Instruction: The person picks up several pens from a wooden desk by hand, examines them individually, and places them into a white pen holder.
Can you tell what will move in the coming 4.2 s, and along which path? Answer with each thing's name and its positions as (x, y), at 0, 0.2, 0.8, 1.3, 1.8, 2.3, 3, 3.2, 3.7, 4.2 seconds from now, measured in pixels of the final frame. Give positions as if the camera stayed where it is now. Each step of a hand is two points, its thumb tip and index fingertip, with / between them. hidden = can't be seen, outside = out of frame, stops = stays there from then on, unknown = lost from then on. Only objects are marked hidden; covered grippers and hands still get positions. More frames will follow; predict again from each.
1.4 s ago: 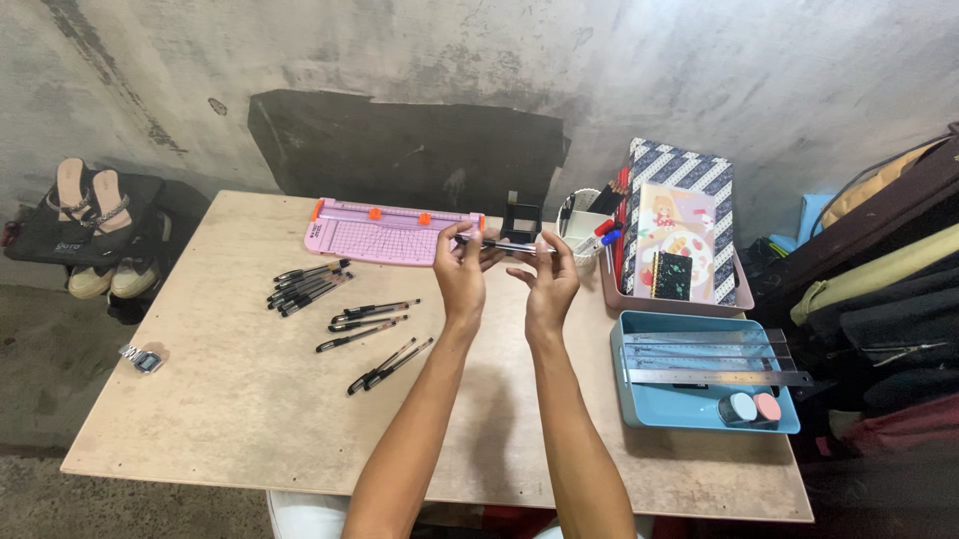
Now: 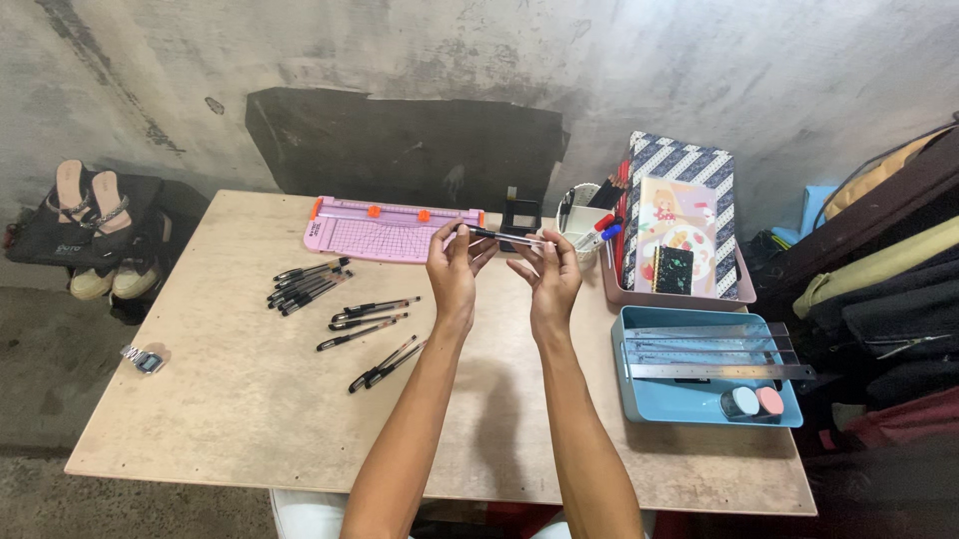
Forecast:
black gel pen: (505, 237) (512, 239) (589, 196) (575, 197) (566, 203) (566, 205) hidden hidden hidden hidden
black gel pen: (376, 305) (376, 305) (376, 305) (376, 305) (376, 305) (376, 305) (376, 305) (376, 305) (376, 305) (353, 286)
left hand: (460, 230)/(465, 221) (501, 235)/(497, 231) (589, 198)/(589, 184) (561, 200)/(560, 174) (559, 203)/(556, 185) (559, 203)/(558, 194) (500, 202)/(499, 193) (429, 219)/(429, 210) (342, 302)/(340, 291) (346, 287)/(343, 284)
right hand: (551, 245)/(544, 232) (562, 255)/(552, 239) (596, 194)/(596, 178) (584, 184)/(590, 180) (573, 198)/(579, 193) (572, 201)/(578, 196) (527, 214)/(528, 203) (465, 237)/(463, 226) (376, 300)/(371, 294) (363, 285)/(362, 279)

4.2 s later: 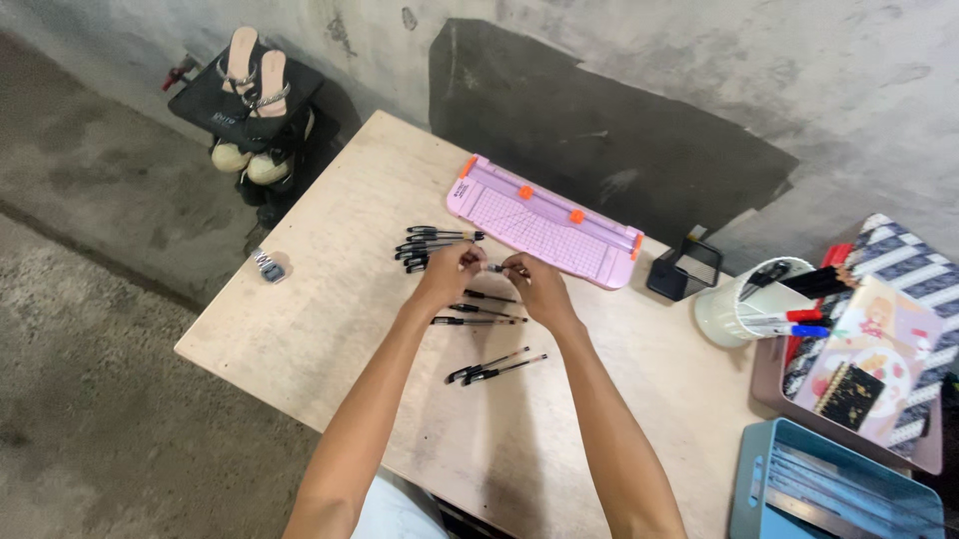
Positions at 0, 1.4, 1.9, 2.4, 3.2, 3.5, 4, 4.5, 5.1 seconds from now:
black gel pen: (494, 268) (734, 313) (708, 313) (710, 309) (706, 306) (708, 304) (703, 309) (707, 297) (776, 326)
left hand: (486, 265)/(484, 260) (697, 285)/(692, 274) (707, 306)/(678, 284) (683, 290)/(680, 271) (664, 280)/(665, 263) (663, 280)/(670, 268) (703, 304)/(677, 279) (668, 270)/(664, 267) (791, 326)/(784, 306)
right hand: (507, 273)/(507, 265) (798, 344)/(800, 325) (730, 320)/(749, 317) (769, 341)/(775, 323) (766, 333)/(757, 305) (768, 335)/(774, 316) (727, 315)/(742, 313) (768, 327)/(764, 306) (781, 346)/(793, 330)

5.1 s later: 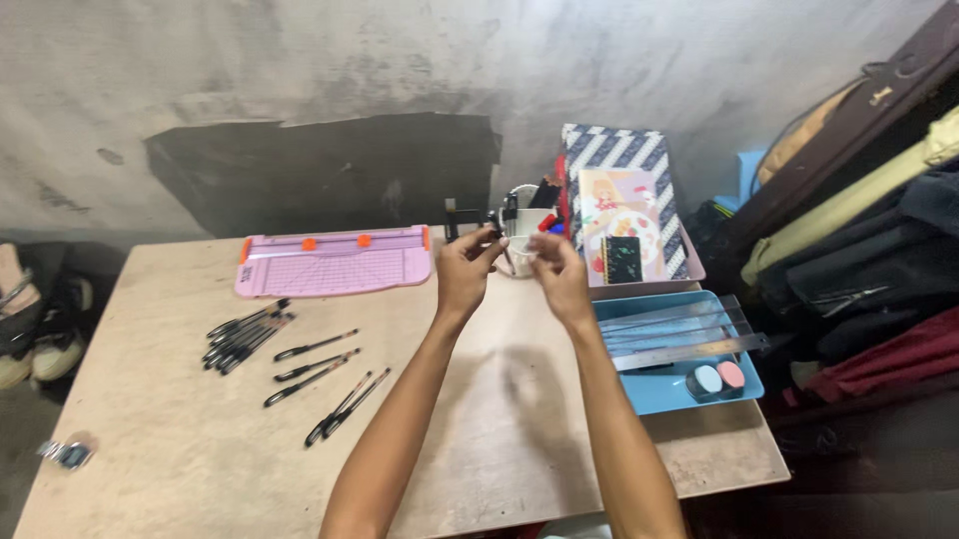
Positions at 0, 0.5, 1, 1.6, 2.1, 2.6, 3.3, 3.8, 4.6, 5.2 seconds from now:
black gel pen: (512, 244) (526, 190) (512, 209) (509, 213) hidden hidden hidden hidden hidden hidden
black gel pen: (315, 344) (315, 344) (315, 344) (315, 344) (315, 344) (315, 344) (305, 323) (428, 303) (475, 248) (395, 215)
left hand: (505, 240)/(500, 228) (526, 196)/(524, 185) (509, 210)/(505, 196) (502, 217)/(502, 203) (442, 220)/(442, 209) (287, 310)/(286, 300) (283, 331)/(285, 323) (384, 314)/(387, 307) (410, 267)/(408, 258) (371, 224)/(373, 212)
right hand: (526, 256)/(528, 240) (528, 188)/(532, 174) (514, 205)/(517, 190) (509, 214)/(517, 199) (468, 230)/(468, 224) (333, 321)/(328, 311) (292, 329)/(291, 322) (426, 313)/(413, 294) (477, 261)/(474, 248) (412, 223)/(406, 205)

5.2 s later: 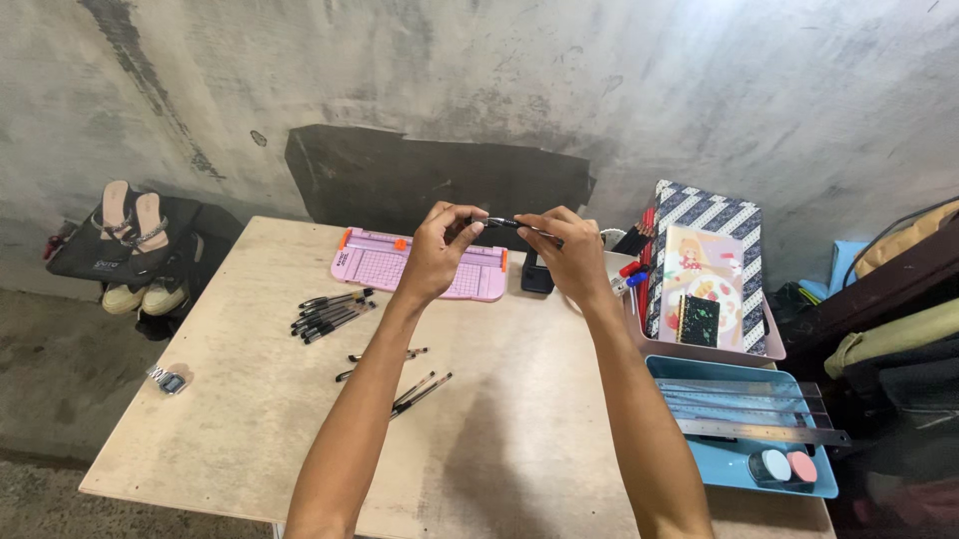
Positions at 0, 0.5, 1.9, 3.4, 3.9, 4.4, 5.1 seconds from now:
black gel pen: (506, 223) (506, 234) (555, 278) (593, 247) (589, 251) hidden hidden
left hand: (485, 226)/(487, 217) (487, 236)/(490, 228) (557, 273)/(543, 261) (590, 243)/(591, 225) (584, 247)/(586, 232) (556, 245)/(559, 225) (364, 302)/(363, 286)
right hand: (520, 232)/(518, 216) (512, 245)/(511, 228) (573, 296)/(569, 279) (598, 248)/(603, 240) (592, 258)/(599, 250) (588, 256)/(593, 247) (422, 307)/(418, 298)

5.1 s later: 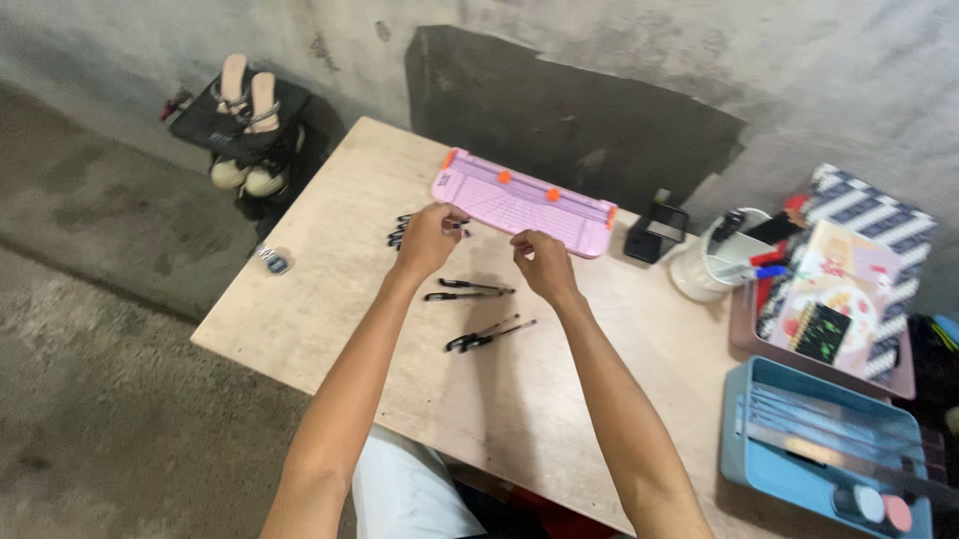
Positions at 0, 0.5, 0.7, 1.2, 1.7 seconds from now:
black gel pen: (474, 286) (456, 276) (454, 269) (484, 241) (592, 237)
left hand: (461, 234)/(463, 218) (443, 285)/(445, 276) (444, 274)/(445, 268) (466, 241)/(469, 221) (572, 230)/(579, 212)
right hand: (516, 254)/(515, 244) (468, 284)/(464, 275) (462, 274)/(460, 268) (478, 242)/(482, 237) (587, 243)/(590, 229)

